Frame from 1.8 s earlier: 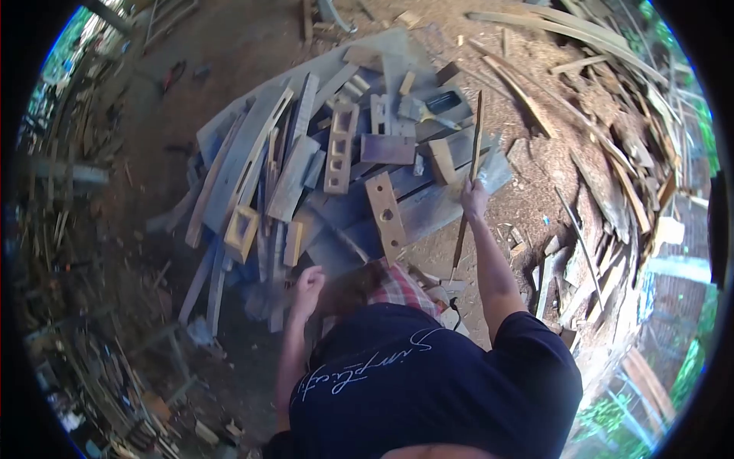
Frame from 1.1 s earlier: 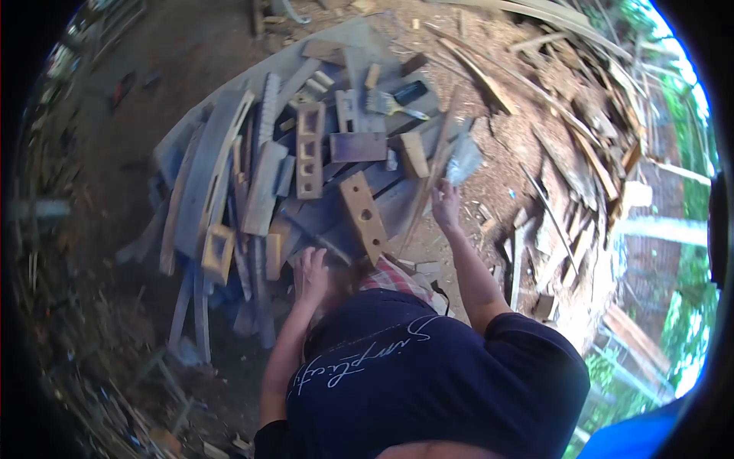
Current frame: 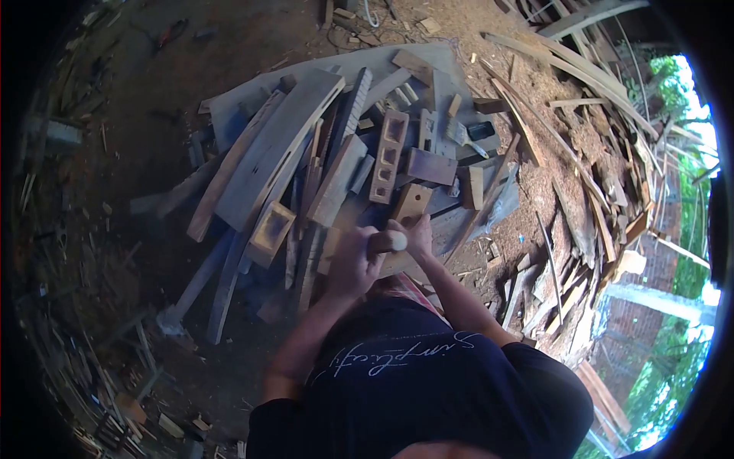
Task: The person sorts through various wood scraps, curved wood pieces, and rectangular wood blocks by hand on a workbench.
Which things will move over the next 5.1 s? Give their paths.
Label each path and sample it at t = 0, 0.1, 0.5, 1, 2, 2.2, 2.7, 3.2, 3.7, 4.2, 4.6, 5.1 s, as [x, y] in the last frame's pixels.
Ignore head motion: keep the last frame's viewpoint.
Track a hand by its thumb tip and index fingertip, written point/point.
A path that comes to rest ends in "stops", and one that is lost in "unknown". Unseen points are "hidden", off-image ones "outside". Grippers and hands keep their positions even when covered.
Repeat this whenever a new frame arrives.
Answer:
chisel with round wooden handle: [382, 242] [341, 244] [259, 285] [206, 255] [211, 259] [270, 287] [333, 251] [412, 224] [416, 215] [491, 202] [468, 199] [468, 200]
long pale wooden beam: [232, 163] [232, 163] [232, 163] [232, 163] [258, 177] [317, 244] [441, 239] [509, 208] [510, 195] [498, 185] [542, 173] [487, 197]
wood block with round holes: [408, 212] [401, 224] [396, 225] [402, 216] stops
left hand: [381, 247]/[375, 234] [350, 248]/[339, 239] [269, 284]/[258, 282] [218, 249]/[206, 254] [231, 280]/[227, 261] [282, 314]/[283, 289] [350, 261]/[338, 253] [417, 235]/[399, 209] [418, 223]/[407, 203] [490, 195]/[487, 191] [468, 188]/[461, 192] [468, 193]/[465, 192]
right hand: [392, 224]/[417, 219] [394, 221]/[417, 216] [380, 221]/[386, 212] [340, 243]/[339, 236] [324, 246]/[312, 218] [338, 242]/[315, 219] [453, 262]/[458, 235] [511, 213]/[515, 212] [517, 206]/[519, 199] [513, 215]/[513, 199] [543, 225]/[537, 198] [504, 226]/[505, 208]

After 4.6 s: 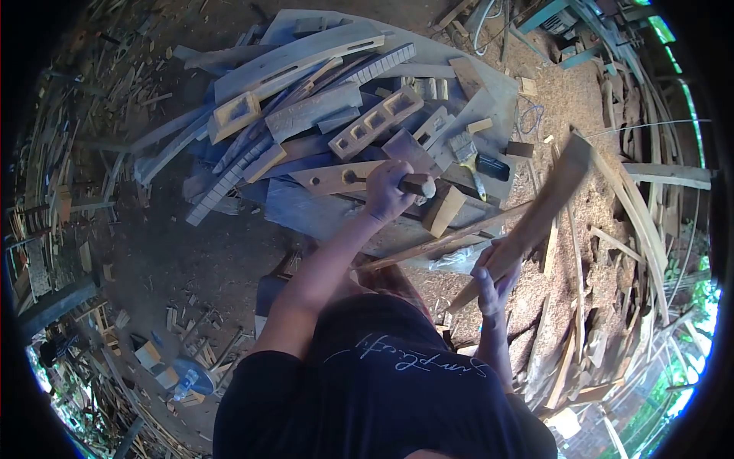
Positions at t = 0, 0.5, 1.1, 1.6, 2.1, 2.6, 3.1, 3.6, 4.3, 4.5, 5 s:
chisel with round wooden handle: [407, 184] [406, 186] [339, 163] [294, 175] [292, 167] [290, 158] [344, 146] [341, 147] [355, 134] [367, 137] [355, 139]
long pale wooden beam: [525, 233] [452, 229] [447, 213] [382, 170] [324, 173] [383, 161] [413, 160] [407, 160] [459, 183] [436, 188] [472, 227]
left hand: [421, 181]/[408, 177] [418, 187]/[412, 180] [363, 145]/[353, 160] [314, 160]/[298, 149] [300, 158]/[293, 151] [309, 145]/[301, 144] [369, 137]/[355, 142] [357, 132]/[356, 127] [386, 137]/[373, 140] [398, 146]/[392, 135] [388, 126]/[372, 140]
right hand: [477, 270]/[494, 241] [441, 259]/[457, 242] [432, 239]/[456, 227] [376, 201]/[380, 156] [314, 205]/[320, 162] [366, 201]/[383, 157] [411, 207]/[434, 164] [395, 185]/[420, 156] [443, 226]/[464, 204] [431, 225]/[452, 201] [458, 251]/[473, 240]

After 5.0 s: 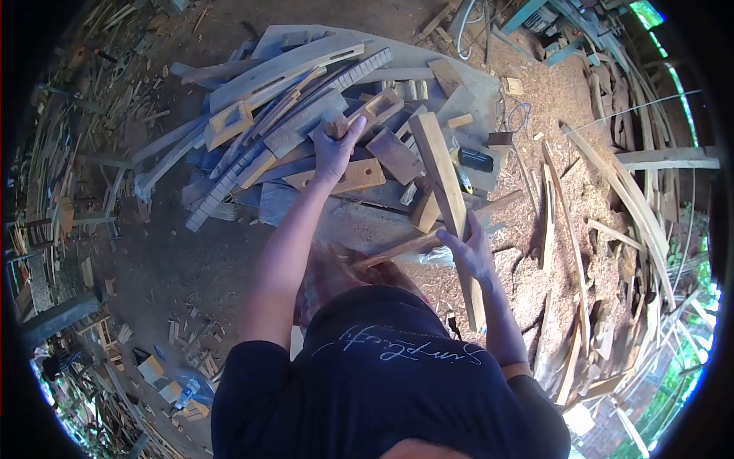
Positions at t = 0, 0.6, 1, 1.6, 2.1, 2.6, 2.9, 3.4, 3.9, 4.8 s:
chisel with round wooden handle: [334, 133] [384, 158] [401, 171] [393, 172] [390, 181] [377, 179] [372, 173] [373, 177] [365, 169] [292, 154]
long pale wooden beam: [454, 212] [459, 199] [471, 203] [450, 219] [465, 212] [454, 215] [456, 207] [449, 212] [427, 207] [391, 203]
left hand: [362, 119]/[350, 133] [399, 155]/[387, 149] [410, 178]/[402, 165] [402, 176]/[397, 162] [400, 180]/[389, 174] [392, 183]/[377, 175] [387, 177]/[375, 168] [391, 172]/[373, 171] [381, 159]/[366, 162] [312, 140]/[291, 130]
right hand: [439, 232]/[454, 223] [443, 229]/[456, 205] [450, 231]/[459, 219] [437, 249]/[455, 231] [446, 243]/[463, 234] [427, 252]/[445, 223] [425, 253]/[445, 221] [429, 245]/[449, 232] [414, 241]/[437, 218] [374, 226]/[394, 196]

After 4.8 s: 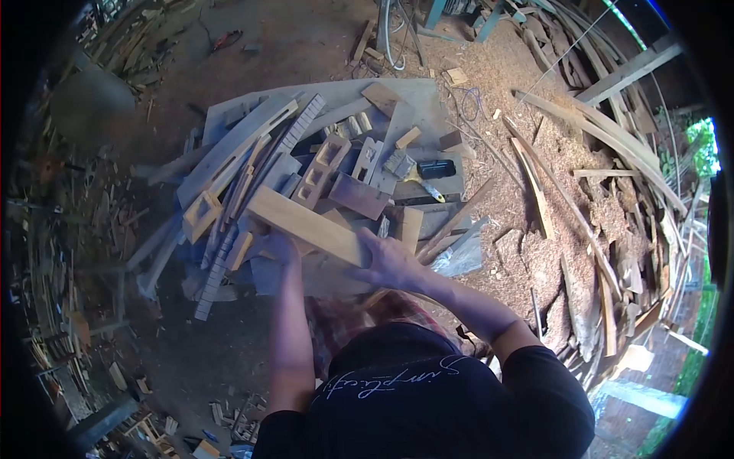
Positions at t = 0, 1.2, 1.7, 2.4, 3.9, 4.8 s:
chisel with round wooden handle: [262, 229] [194, 244] [352, 232] [371, 218] [358, 209] [290, 213]
long pale wooden beam: [358, 249] [388, 259] [402, 244] [445, 219] [415, 239] [406, 223]
left hand: [274, 212]/[254, 208] [240, 238]/[230, 238] [369, 225]/[355, 221] [385, 205]/[371, 210] [384, 201]/[377, 196] [306, 194]/[303, 208]
right hand: [348, 275]/[359, 241] [376, 278]/[396, 263] [384, 267]/[405, 258] [424, 256]/[446, 237] [407, 274]/[428, 251] [397, 264]/[418, 236]

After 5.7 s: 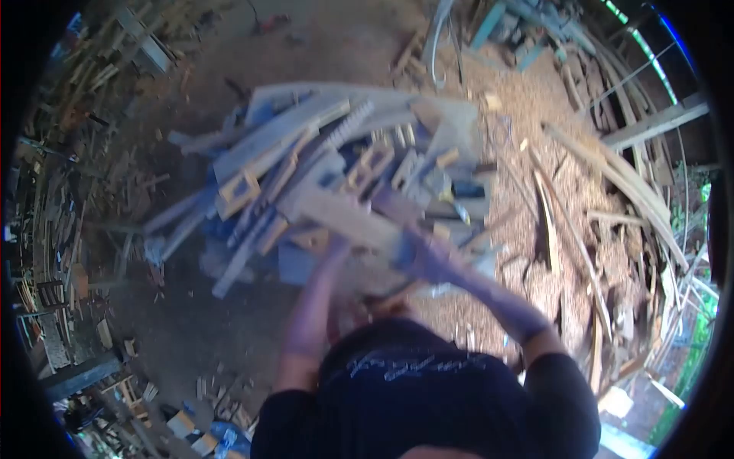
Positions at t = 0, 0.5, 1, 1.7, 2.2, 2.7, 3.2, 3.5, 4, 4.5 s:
chisel with round wooden handle: [346, 212] [351, 213] [402, 244] [328, 206] [357, 214] [402, 218] [358, 258] [358, 267] [379, 259] [401, 251]
long pale wooden beam: [390, 238] [438, 240] [454, 269] [437, 246] [469, 253] [455, 263] [458, 288] [439, 299] [433, 300] [452, 293]
left hand: [363, 223]/[366, 202] [380, 212]/[367, 215] [405, 243]/[415, 229] [351, 204]/[343, 205] [381, 212]/[371, 216] [417, 219]/[411, 217] [363, 264]/[363, 249] [358, 270]/[359, 253] [317, 299]/[319, 281] [396, 260]/[398, 242]
right hand: [396, 267]/[405, 231] [432, 272]/[448, 247] [447, 304]/[464, 278] [428, 280]/[445, 258] [451, 291]/[469, 266] [444, 290]/[460, 270] [445, 305]/[460, 299] [427, 317]/[444, 307] [422, 316]/[438, 304] [438, 306]/[453, 301]

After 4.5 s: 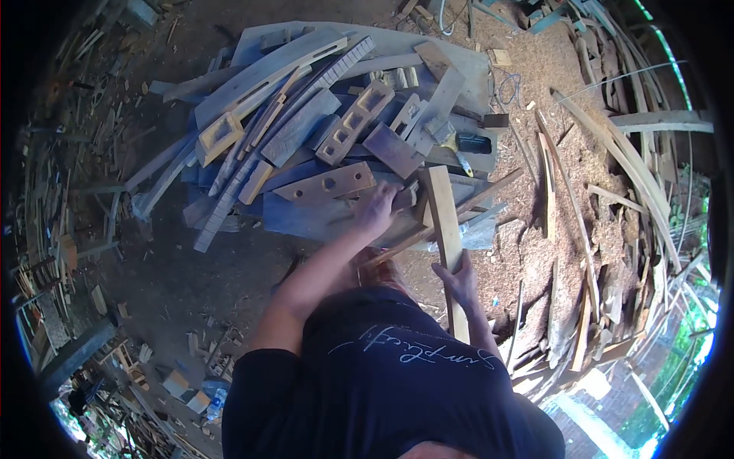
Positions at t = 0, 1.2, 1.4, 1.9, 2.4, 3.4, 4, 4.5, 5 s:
chisel with round wooden handle: [397, 201] [350, 103] [372, 95] [403, 113] stops
long pale wooden beam: [451, 252] [467, 264] [470, 263] [457, 265] [424, 265] [390, 210] [378, 202] [388, 219] [384, 222]
wood block with round holes: [328, 184] [328, 184] [328, 184] [335, 184] [360, 184] [316, 173] stops
flat chisel with wooden handle: hidden hidden hidden hidden hidden [280, 184] [227, 201] [214, 167] [229, 117]
short pale wood strip: hidden hidden hidden hidden hidden hidden [241, 201] [223, 173] [238, 110]
left hand: [391, 210]/[395, 192] [369, 115]/[353, 110] [392, 111]/[371, 99] [331, 204]/[330, 169] [349, 199]/[361, 173] [277, 201]/[267, 184] [240, 208]/[243, 204] [220, 178]/[217, 161] [230, 126]/[225, 112]
right hand: [435, 266]/[452, 261] [455, 278]/[470, 274] [457, 278]/[472, 274] [447, 281]/[462, 273] [407, 280]/[429, 274] [371, 221]/[395, 208] [359, 208]/[373, 196] [371, 228]/[386, 212] [365, 235]/[384, 219]

